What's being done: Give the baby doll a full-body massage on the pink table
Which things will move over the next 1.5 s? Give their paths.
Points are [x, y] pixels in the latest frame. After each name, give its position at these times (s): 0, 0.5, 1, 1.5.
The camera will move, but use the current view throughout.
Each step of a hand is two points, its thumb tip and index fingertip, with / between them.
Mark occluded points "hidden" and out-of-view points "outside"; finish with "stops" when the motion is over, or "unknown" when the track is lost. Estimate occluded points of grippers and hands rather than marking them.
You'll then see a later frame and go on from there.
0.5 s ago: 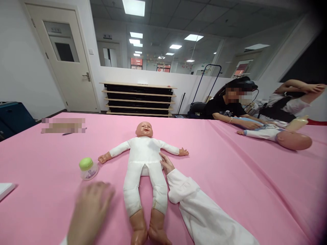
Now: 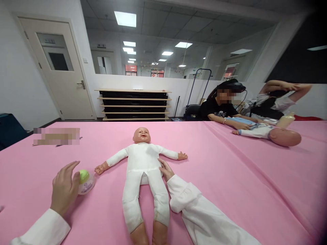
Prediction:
small clear bottle with green cap: [85, 182] [91, 177] [140, 192] [109, 169]
left hand: [80, 171]/[82, 163] [98, 176]/[86, 164] [138, 189]/[147, 185] [117, 170]/[109, 160]

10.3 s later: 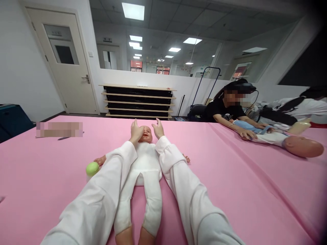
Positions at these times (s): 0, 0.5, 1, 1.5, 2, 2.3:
left hand: [142, 126]/[137, 119] [143, 131]/[143, 125] stops
right hand: [153, 124]/[155, 118] [146, 131]/[145, 126] [146, 130]/[146, 126] [147, 130]/[146, 126] [146, 129]/[146, 126] [150, 130]/[146, 126]

